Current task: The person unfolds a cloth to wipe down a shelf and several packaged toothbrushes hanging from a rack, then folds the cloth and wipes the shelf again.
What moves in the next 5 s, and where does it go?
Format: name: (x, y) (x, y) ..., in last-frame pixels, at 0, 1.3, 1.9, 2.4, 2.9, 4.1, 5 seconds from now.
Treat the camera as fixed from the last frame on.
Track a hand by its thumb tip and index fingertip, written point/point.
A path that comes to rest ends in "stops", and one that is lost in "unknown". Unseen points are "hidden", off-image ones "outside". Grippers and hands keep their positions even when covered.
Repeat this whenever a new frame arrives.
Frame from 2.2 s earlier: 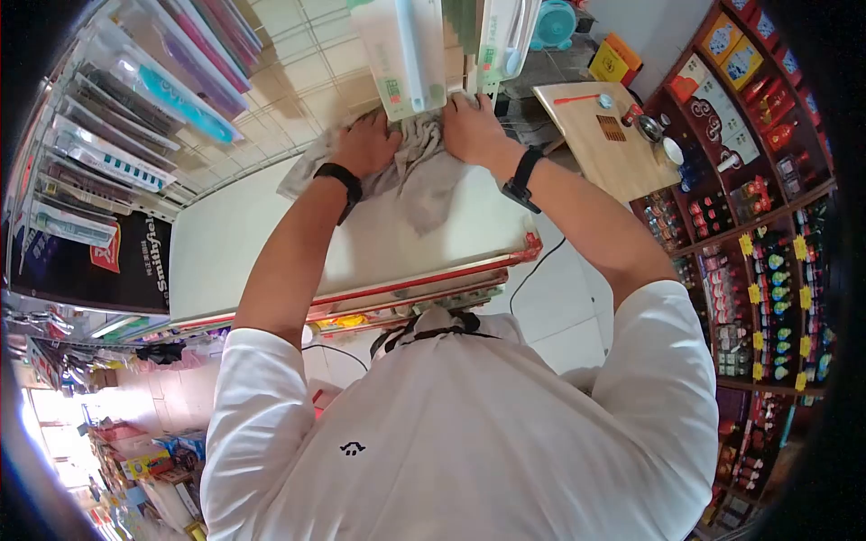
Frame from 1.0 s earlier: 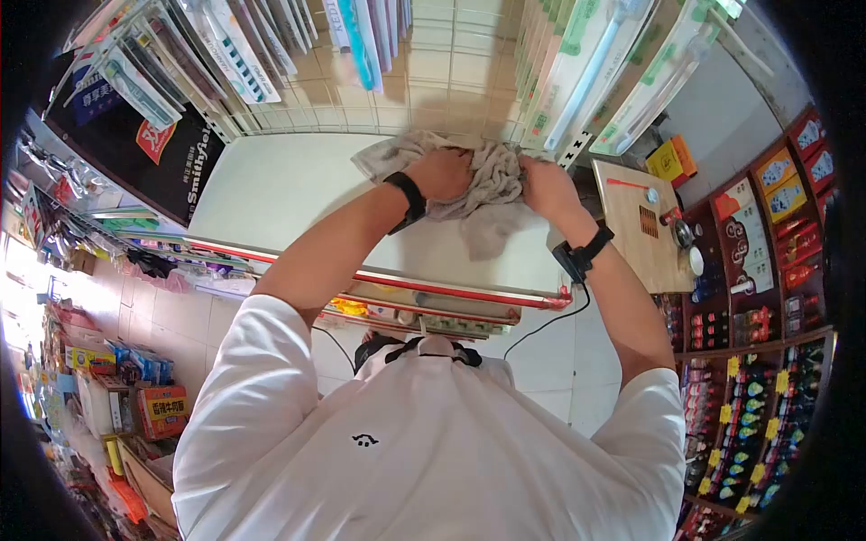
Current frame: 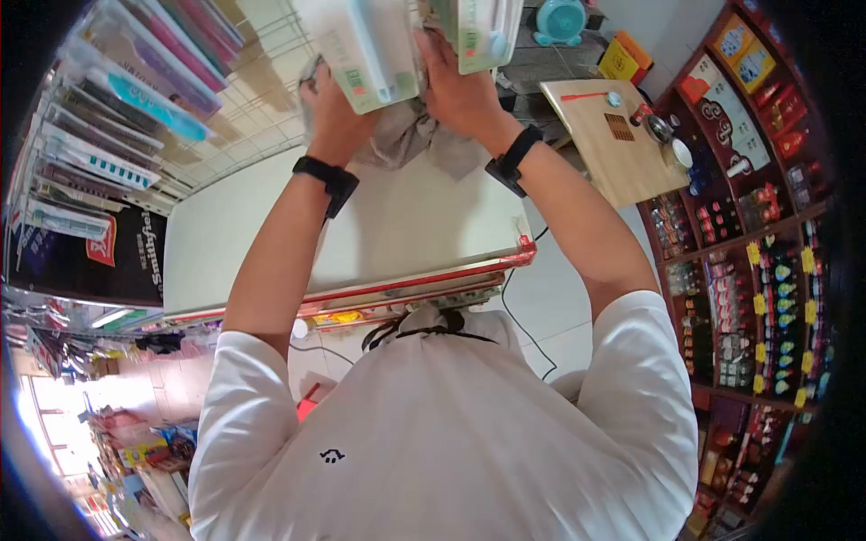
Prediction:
gray cleaning cloth: (406, 133) (391, 127) (384, 115) (352, 114) (353, 122) (335, 130) (271, 145)
left hand: (371, 98)/(370, 71) (379, 74)/(351, 67) (335, 99)/(331, 73) (320, 97)/(296, 71) (316, 105)/(307, 82) (304, 82)/(300, 87) (226, 124)/(222, 117)
right hand: (434, 80)/(419, 34) (422, 60)/(414, 33) (451, 57)/(453, 42) (369, 73)/(363, 37) (374, 77)/(366, 45) (364, 84)/(355, 47) (320, 103)/(318, 74)

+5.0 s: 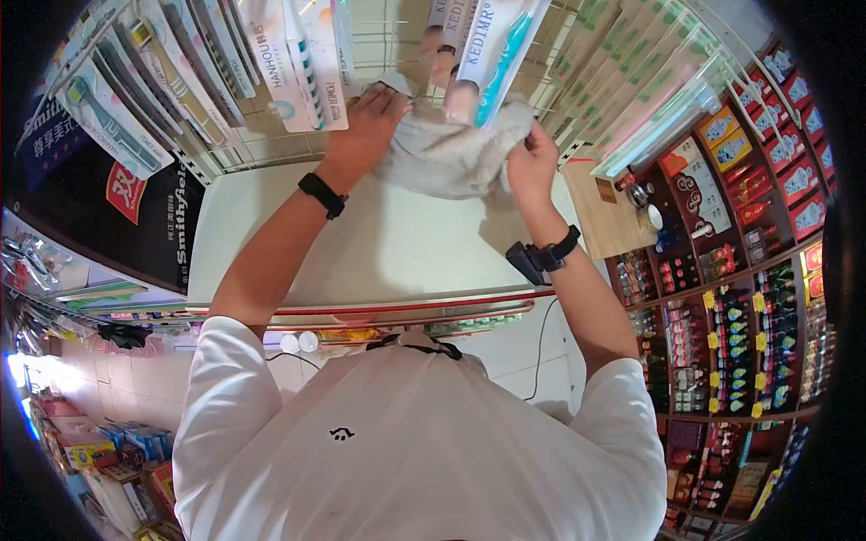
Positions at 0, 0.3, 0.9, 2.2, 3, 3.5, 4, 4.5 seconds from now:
gray cleaning cloth: (447, 151) (410, 153) (409, 146) (402, 150) (392, 149) (350, 148) (356, 149) (364, 148)
left hand: (404, 110)/(397, 100) (372, 119)/(370, 105) (387, 107)/(374, 98) (376, 120)/(373, 100) (349, 118)/(350, 105) (319, 123)/(323, 104) (343, 111)/(339, 87) (327, 128)/(334, 104)
right hand: (508, 137)/(508, 112) (453, 122)/(454, 102) (438, 111)/(437, 104) (436, 125)/(444, 100) (440, 117)/(434, 116) (396, 110)/(406, 87) (392, 109)/(399, 101) (399, 121)/(399, 102)

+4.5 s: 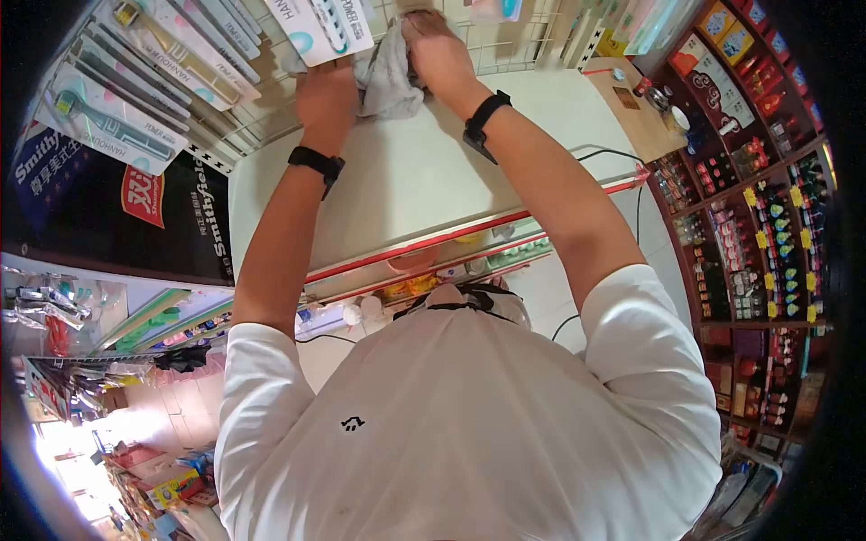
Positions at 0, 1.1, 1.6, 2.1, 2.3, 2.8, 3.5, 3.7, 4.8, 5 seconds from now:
gray cleaning cloth: (386, 78) (385, 77) (382, 94) (323, 93) (327, 94) (324, 100) (332, 94) (331, 91) (280, 115) (277, 111)
left hand: (341, 69)/(342, 45) (331, 75)/(331, 65) (331, 111)/(332, 76) (282, 88)/(280, 62) (292, 75)/(281, 65) (299, 70)/(287, 67) (304, 79)/(292, 65) (312, 73)/(297, 57) (210, 102)/(227, 103) (225, 97)/(222, 88)
right hand: (414, 45)/(408, 28) (423, 51)/(408, 26) (433, 77)/(420, 62) (348, 50)/(335, 32) (353, 55)/(338, 33) (358, 62)/(353, 48) (352, 55)/(354, 44) (338, 57)/(350, 55) (330, 59)/(322, 47) (307, 52)/(309, 36)

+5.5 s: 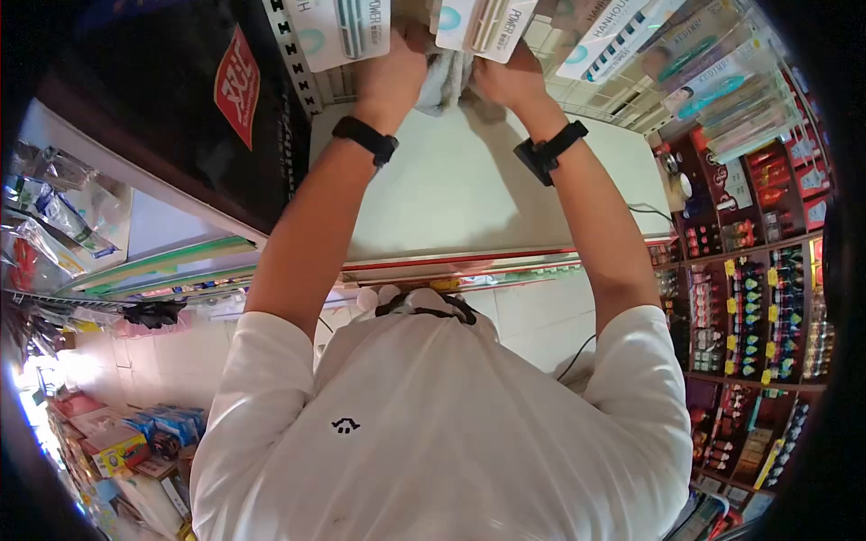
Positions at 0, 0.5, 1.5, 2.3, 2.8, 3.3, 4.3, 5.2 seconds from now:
gray cleaning cloth: (447, 78) (444, 80) (444, 80) (408, 70) (406, 64) (406, 78) (408, 78) (470, 133)
left hand: (411, 44)/(412, 36) (430, 46)/(420, 36) (437, 45)/(424, 28) (368, 48)/(357, 23) (367, 39)/(354, 10) (371, 42)/(361, 27) (370, 51)/(368, 24) (411, 141)/(423, 109)
right hand: (480, 60)/(479, 41) (479, 60)/(483, 41) (479, 55)/(486, 44) (446, 51)/(437, 28) (422, 43)/(430, 32) (433, 78)/(437, 65) (424, 56)/(428, 40) (522, 136)/(506, 104)

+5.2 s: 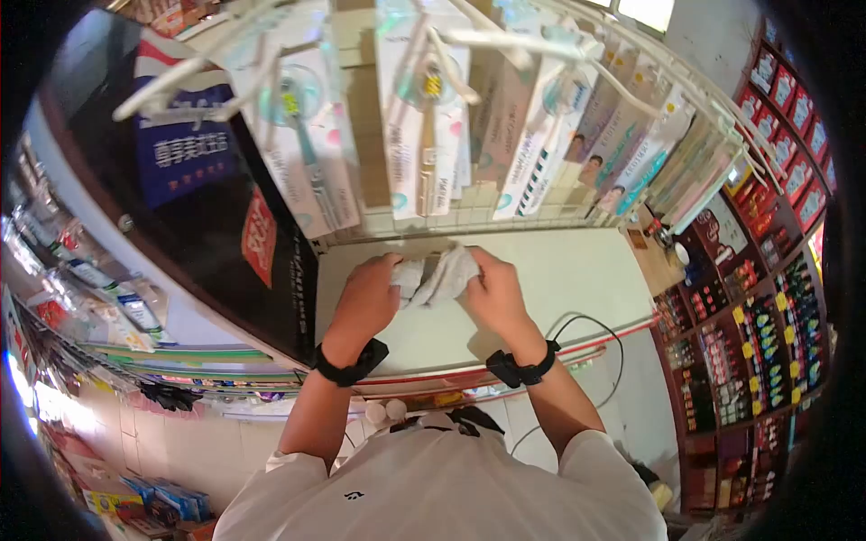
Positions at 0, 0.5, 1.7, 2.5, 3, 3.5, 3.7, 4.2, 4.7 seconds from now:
gray cleaning cloth: (434, 276) (569, 290) (625, 302) (603, 239) (589, 280) (592, 297) (609, 280) (609, 228) (603, 203)
left hand: (390, 285)/(398, 259) (515, 294)/(521, 268) (599, 271)/(596, 265) (582, 261)/(595, 237) (571, 298)/(580, 278) (551, 322)/(558, 288) (573, 304)/(588, 278) (605, 233)/(594, 223) (603, 197)/(602, 178)
right hand: (476, 273)/(461, 248) (612, 284)/(611, 269) (660, 284)/(660, 276) (642, 256)/(646, 234) (643, 285)/(641, 259) (652, 290)/(643, 286) (667, 262)/(661, 251) (634, 235)/(641, 212) (619, 195)/(625, 176)

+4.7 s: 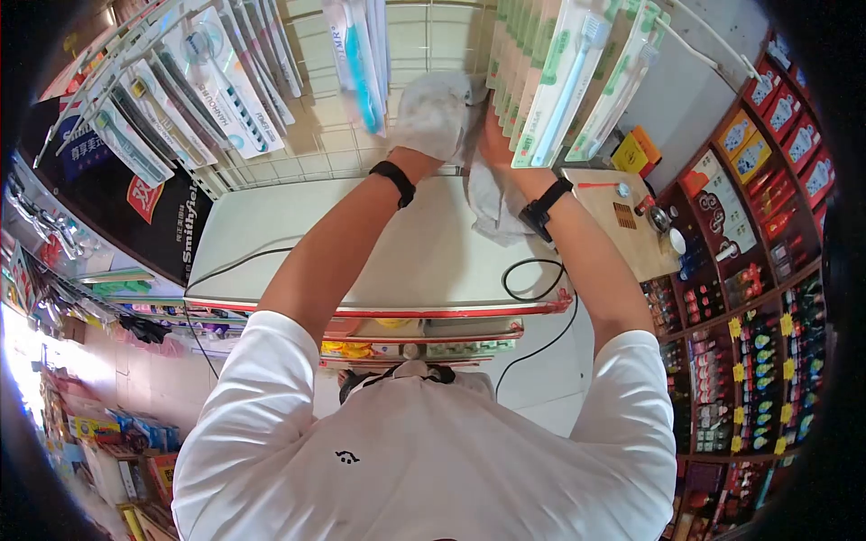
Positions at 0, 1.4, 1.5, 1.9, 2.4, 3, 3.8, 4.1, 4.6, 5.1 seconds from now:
gray cleaning cloth: (457, 135) (455, 138) (453, 134) (455, 118) (447, 132) (457, 151) (465, 138) (463, 135) (460, 135) (425, 133)
left hand: (457, 127)/(454, 103) (462, 131)/(465, 117) (463, 127)/(462, 106) (469, 104)/(465, 85) (464, 129)/(457, 113) (458, 136)/(447, 129) (462, 131)/(461, 114) (466, 132)/(465, 119) (466, 132)/(458, 123) (405, 137)/(388, 139)
right hand: (486, 125)/(489, 99) (483, 121)/(483, 97) (482, 115)/(483, 90) (478, 110)/(484, 83) (465, 129)/(481, 93) (490, 138)/(504, 115) (494, 132)/(505, 131) (496, 138)/(510, 118) (488, 126)/(505, 112) (440, 132)/(457, 107)

